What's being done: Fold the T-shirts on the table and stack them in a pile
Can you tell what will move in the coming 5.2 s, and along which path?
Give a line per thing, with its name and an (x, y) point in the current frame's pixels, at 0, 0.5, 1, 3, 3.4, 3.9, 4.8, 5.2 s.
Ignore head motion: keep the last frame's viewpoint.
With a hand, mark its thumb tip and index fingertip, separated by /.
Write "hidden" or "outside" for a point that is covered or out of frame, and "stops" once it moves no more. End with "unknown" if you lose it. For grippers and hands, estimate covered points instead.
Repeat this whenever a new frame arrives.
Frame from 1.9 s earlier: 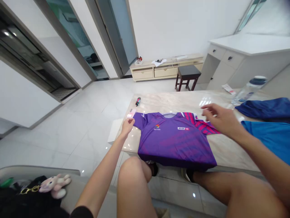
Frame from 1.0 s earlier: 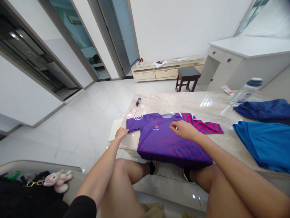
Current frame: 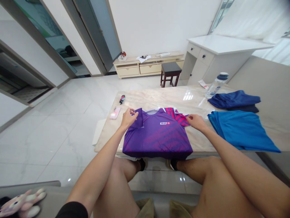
purple T-shirt with pink striped sleeve: (158, 133) (154, 133) (154, 133) (153, 126) (153, 121) (153, 128) (155, 128) (152, 127)
left hand: (137, 113)/(135, 111) (131, 122)/(132, 121) (131, 122)/(131, 121) (134, 97)/(132, 96) (130, 99)/(129, 98) (129, 136)/(135, 136) (146, 135)/(147, 136) (183, 133)/(175, 132)
right hand: (188, 118)/(186, 120) (193, 117)/(200, 120) (193, 120)/(192, 119) (169, 92)/(172, 92) (176, 96)/(176, 95) (181, 135)/(176, 133) (182, 125)/(183, 125) (177, 127)/(180, 128)

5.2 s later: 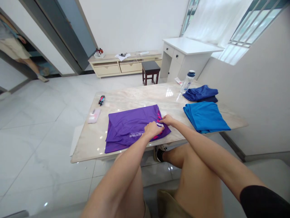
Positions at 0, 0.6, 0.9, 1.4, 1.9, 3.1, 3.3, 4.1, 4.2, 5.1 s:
purple T-shirt with pink striped sleeve: (135, 126) (135, 128) (134, 128) (126, 132) (125, 133) (125, 134) (124, 133) (124, 133) (124, 132) (126, 115)
left hand: (163, 127)/(157, 127) (164, 128)/(161, 127) (156, 129)/(155, 131) (120, 130)/(121, 134) (120, 137)/(120, 137) (115, 141)/(110, 143) (114, 143)/(110, 142) (113, 128)/(112, 132) (114, 128)/(113, 132) (108, 115)/(106, 117)
right hand: (159, 122)/(161, 123) (158, 116)/(161, 119) (155, 113)/(156, 115) (127, 116)/(127, 119) (120, 116)/(121, 121) (117, 116)/(122, 114) (116, 116)/(115, 112) (134, 126)/(137, 127) (133, 126)/(136, 128) (142, 101)/(144, 103)

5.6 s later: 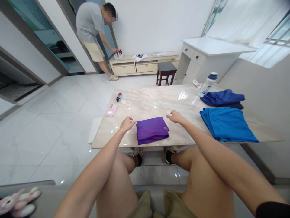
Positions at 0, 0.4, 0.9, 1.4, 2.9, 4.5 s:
purple T-shirt with pink striped sleeve: (152, 130) (152, 130) (151, 130) (265, 110) (230, 119) hidden
left hand: (136, 122)/(134, 121) (139, 131)/(135, 133) (129, 123)/(129, 125) (126, 133)/(125, 135) (146, 126)/(143, 128) (142, 128)/(142, 130)
right hand: (166, 116)/(170, 114) (159, 125)/(165, 124) (158, 121)/(159, 121) (289, 90)/outside (237, 112)/(237, 107) unknown

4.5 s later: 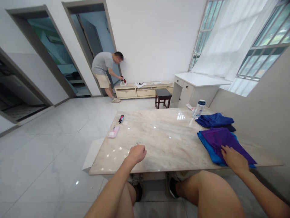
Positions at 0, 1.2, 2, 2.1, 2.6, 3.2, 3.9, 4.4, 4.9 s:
purple T-shirt with pink striped sleeve: hidden (171, 125) (156, 138) (160, 139) (156, 143) (149, 136) (153, 141) (160, 152) (160, 146)
left hand: (145, 150)/(145, 153) (147, 136)/(147, 135) (162, 132)/(163, 134) (160, 133)/(163, 134) (143, 127)/(144, 133) (105, 129)/(110, 134) (114, 131)/(115, 134) (121, 115)/(122, 120) (132, 128)/(129, 127)

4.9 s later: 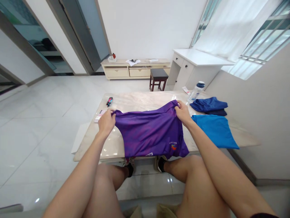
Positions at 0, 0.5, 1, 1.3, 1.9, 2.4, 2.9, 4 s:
purple T-shirt with pink striped sleeve: (150, 132) (153, 143) (153, 148) (146, 141) (142, 138) (141, 138) (135, 135) (155, 144)
left hand: (118, 112)/(115, 112) (153, 121)/(150, 124) (153, 130)/(152, 121) (137, 109)/(138, 113) (129, 117)/(122, 109) (146, 114)/(145, 112) (111, 106)/(107, 100) (151, 143)/(149, 143)
right hand: (173, 108)/(171, 103) (157, 114)/(155, 111) (152, 119)/(151, 118) (151, 131)/(149, 126) (155, 118)/(154, 122) (153, 114)/(150, 113) (148, 127)/(148, 130) (160, 119)/(160, 122)

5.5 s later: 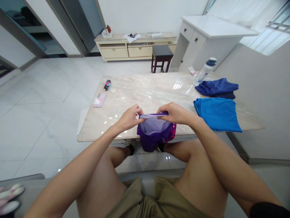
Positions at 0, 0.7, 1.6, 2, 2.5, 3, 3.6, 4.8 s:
purple T-shirt with pink striped sleeve: (155, 131) (150, 128) (158, 124) (154, 127) (150, 127) (145, 129) (150, 130) (145, 119)
left hand: (145, 119)/(141, 119) (126, 116)/(129, 114) (143, 110)/(145, 111) (136, 106)/(136, 112) (135, 113)/(133, 118) (130, 103)/(131, 108) (127, 123)/(124, 124) (123, 92)/(123, 91)
right hand: (160, 117)/(156, 117) (173, 110)/(167, 108) unknown

